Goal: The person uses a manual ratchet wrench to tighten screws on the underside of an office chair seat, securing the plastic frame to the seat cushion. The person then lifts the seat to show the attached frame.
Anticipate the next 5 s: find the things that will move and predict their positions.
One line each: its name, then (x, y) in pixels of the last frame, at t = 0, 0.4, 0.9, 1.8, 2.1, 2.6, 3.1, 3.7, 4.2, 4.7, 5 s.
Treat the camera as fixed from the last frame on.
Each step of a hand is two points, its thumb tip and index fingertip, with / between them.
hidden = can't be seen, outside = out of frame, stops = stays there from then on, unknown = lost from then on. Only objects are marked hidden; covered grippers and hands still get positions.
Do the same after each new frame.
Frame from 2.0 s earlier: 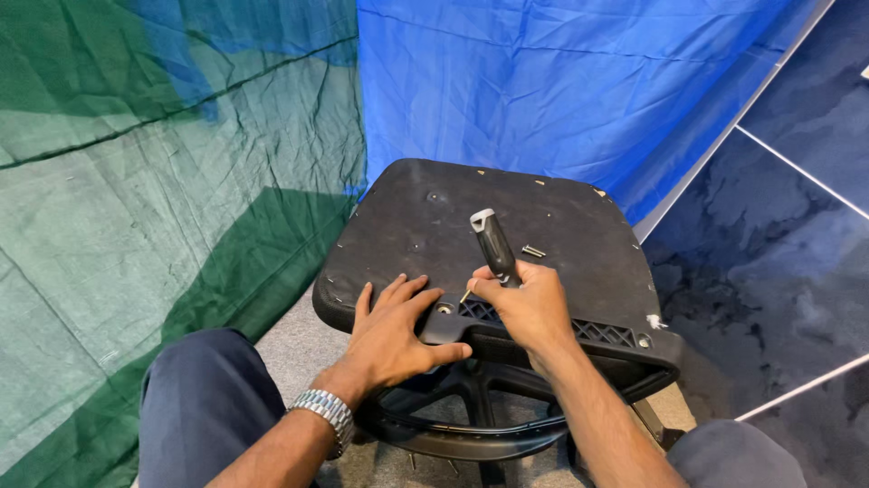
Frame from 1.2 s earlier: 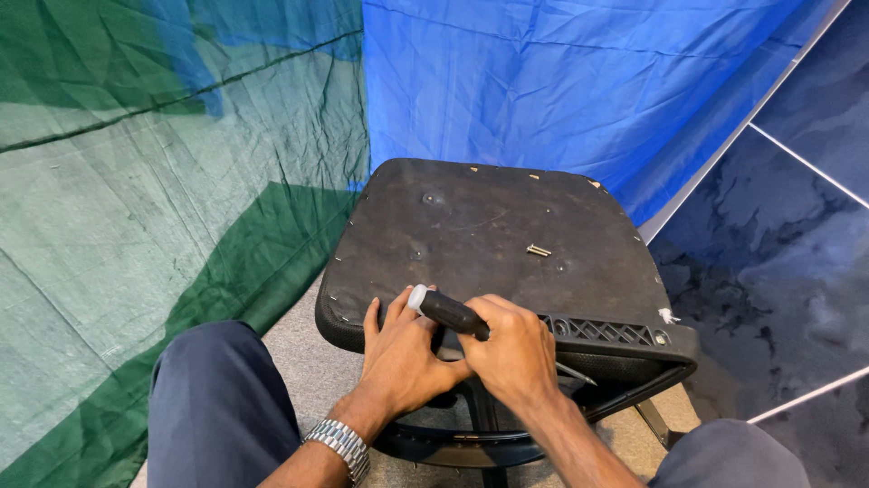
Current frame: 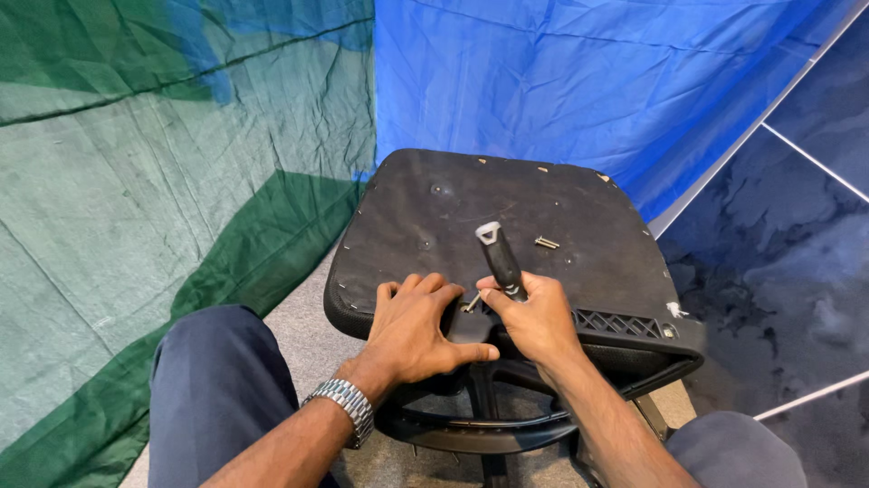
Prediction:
screwdriver with black and grey handle: (504, 264) (525, 259) (533, 253) (528, 262) (529, 267) (529, 266) (524, 271) (536, 261) (533, 259) (504, 268) (500, 267)
metal screw: (474, 301) (481, 283) (485, 267) (485, 278) (489, 283) (491, 282) (488, 289) (497, 275) (493, 274) (480, 283) (478, 282)
black plastic chair armrest: (587, 340) (565, 302) (537, 250) (542, 244) (561, 238) (565, 234) (564, 241) (564, 229) (558, 227) (546, 227) (544, 228)
left hand: (495, 361)/(458, 298) (495, 349)/(462, 284) (503, 341)/(463, 277) (501, 348)/(464, 285) (504, 349)/(467, 286) (505, 352)/(467, 289) (505, 361)/(467, 295) (510, 342)/(471, 284) (506, 335)/(470, 280) stops
right hand: (484, 292)/(480, 287) (497, 280)/(490, 274) (503, 272)/(496, 265) (499, 282)/(492, 277) (502, 288)/(494, 283) (501, 284)/(493, 282) (498, 292)/(492, 290) (507, 279)/(501, 275) (505, 277)/(499, 273) (484, 282)/(481, 278) (482, 283)/(479, 281)

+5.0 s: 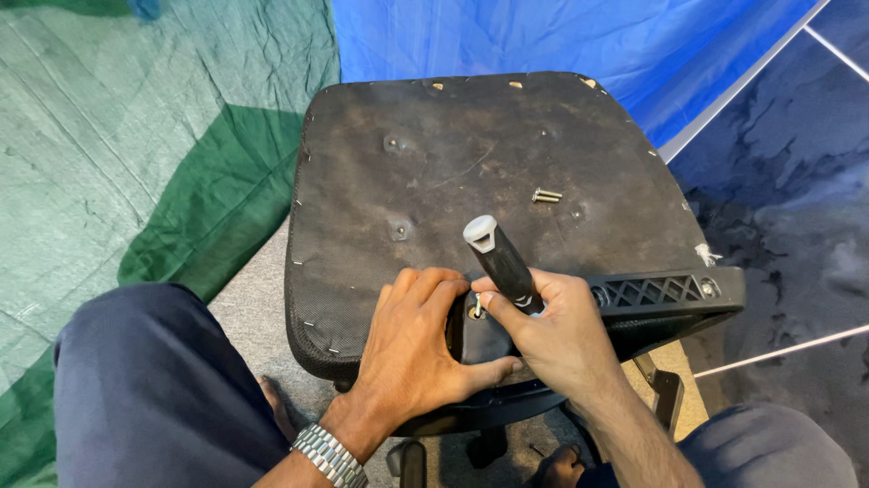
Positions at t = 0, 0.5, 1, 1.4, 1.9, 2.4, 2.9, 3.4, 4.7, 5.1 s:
screwdriver with black and grey handle: (506, 271) (494, 269) (487, 273) (494, 273) (532, 222) (602, 66) (575, 104) (593, 88) (576, 106) (574, 131)
metal screw: (478, 305) (476, 308) (478, 320) (480, 331) (483, 347) stops
black plastic chair armrest: (608, 314) (613, 320) (615, 326) (609, 334) (603, 360) stops
left hand: (510, 367)/(468, 294) (503, 366)/(464, 292) (505, 362)/(467, 299) (499, 361)/(465, 293) (518, 367)/(463, 261) (561, 191)/(553, 156) (564, 226)/(512, 203) (567, 185)/(526, 159) (573, 195)/(522, 174) (562, 204)/(535, 175)
right hand: (482, 296)/(479, 288) (473, 294)/(474, 290) (469, 306)/(497, 308) (470, 307)/(489, 302) (517, 261)/(519, 243) (558, 144)/(592, 74) (553, 152)/outside (585, 113)/outside (585, 130)/outside (627, 74)/(634, 11)

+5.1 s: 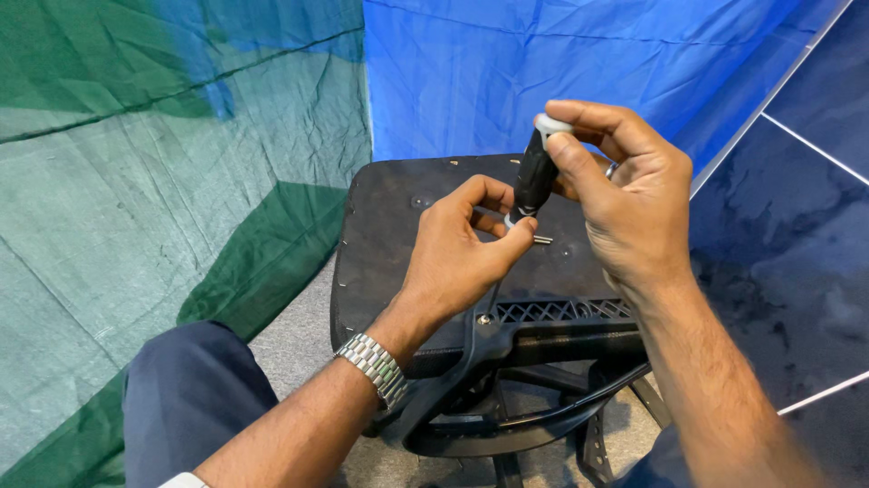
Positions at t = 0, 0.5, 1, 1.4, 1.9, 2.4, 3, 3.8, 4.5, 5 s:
screwdriver with black and grey handle: (535, 176) (541, 180) (540, 185) (530, 191) (518, 178) (507, 179) (497, 179) (502, 176) (512, 185) (511, 190)
left hand: (534, 224)/(517, 208) (543, 225)/(515, 169) (547, 220)/(526, 150) (537, 218)/(513, 158) (533, 203)/(503, 172) (530, 194)/(482, 155) (520, 196)/(481, 146) (535, 187)/(491, 155) (531, 201)/(483, 156) (537, 202)/(495, 155)
right hand: (556, 142)/(557, 112) (550, 139)/(573, 119) (542, 145)/(567, 119) (537, 161)/(559, 124) (534, 169)/(547, 131) (500, 155)/(515, 117) (505, 157)/(515, 123) (491, 152)/(512, 121) (497, 151)/(525, 125) (495, 156)/(521, 127)

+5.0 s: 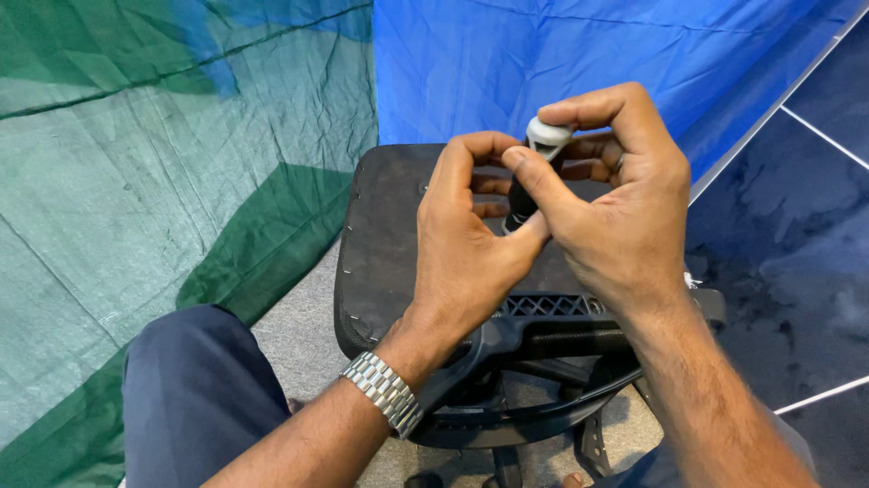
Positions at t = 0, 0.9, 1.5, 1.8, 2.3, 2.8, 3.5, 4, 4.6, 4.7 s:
screwdriver with black and grey handle: (530, 183) (531, 177) (537, 179) (548, 167) (543, 178) (544, 185) (546, 171) stops
left hand: (556, 197)/(514, 146) (554, 193)/(524, 156) (564, 198)/(513, 112) (560, 190)/(518, 101) (562, 197)/(513, 106) (566, 209)/(505, 102) (555, 202)/(512, 104) (565, 205)/(520, 98) (561, 206)/(513, 106) (555, 201)/(511, 105)
right hand: (515, 147)/(544, 117) (525, 154)/(544, 120) (547, 149)/(564, 118) (567, 148)/(580, 125) (545, 151)/(566, 116) (537, 152)/(569, 126) (559, 147)/(562, 109) (554, 150)/(577, 120) (540, 168)/(573, 129) (554, 169)/(582, 136)

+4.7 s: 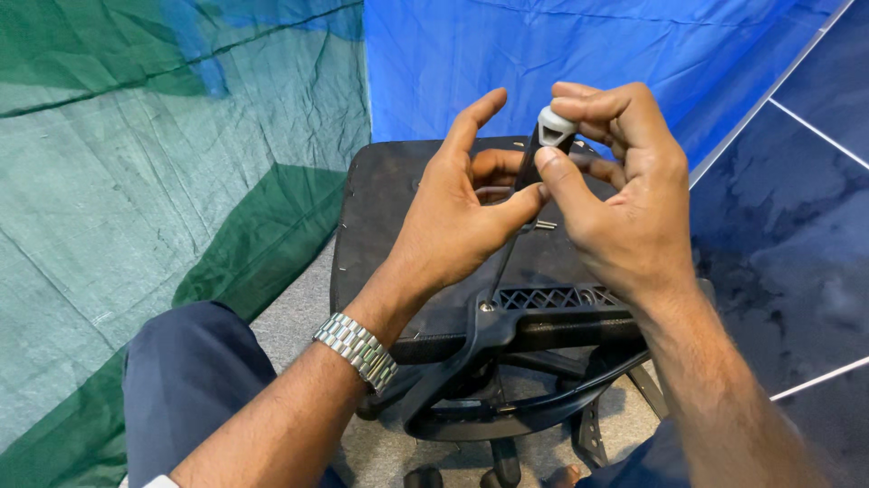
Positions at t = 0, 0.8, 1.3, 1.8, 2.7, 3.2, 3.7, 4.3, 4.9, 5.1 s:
left hand: (546, 192)/(501, 94) (553, 204)/(502, 98) (549, 197)/(499, 97) (551, 192)/(527, 104) (559, 191)/(525, 109) (565, 204)/(546, 169) (565, 205)/(546, 170) (557, 200)/(537, 162) (551, 186)/(537, 144) (543, 186)/(523, 128)
right hand: (544, 158)/(571, 124) (549, 149)/(577, 125) (560, 140)/(571, 126) (538, 135)/(568, 115) (543, 126)/(573, 92) (554, 137)/(592, 113) (553, 139)/(591, 111) (558, 139)/(576, 116) (541, 123)/(562, 107) (547, 137)/(559, 114)

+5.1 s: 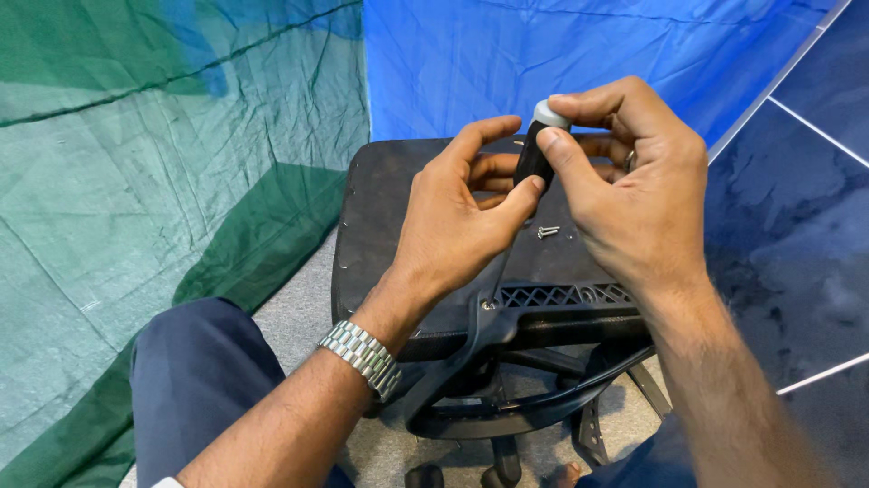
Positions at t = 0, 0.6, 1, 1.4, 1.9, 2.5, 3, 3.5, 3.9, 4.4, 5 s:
left hand: (543, 184)/(522, 126) (557, 195)/(531, 119) (549, 196)/(521, 117) (547, 196)/(533, 128) (555, 192)/(520, 142) (547, 190)/(536, 141) (542, 204)/(510, 146) (542, 201)/(534, 164) (553, 201)/(544, 163) (551, 202)/(543, 161) (548, 194)/(550, 165)
right hand: (547, 135)/(559, 112) (536, 139)/(560, 116) (536, 143)/(552, 114) (529, 138)/(561, 110) (548, 150)/(551, 98) (541, 153)/(566, 107) (528, 156)/(548, 113) (549, 151)/(567, 120) (531, 142)/(567, 123) (536, 139)/(570, 130) (532, 135)/(564, 118)

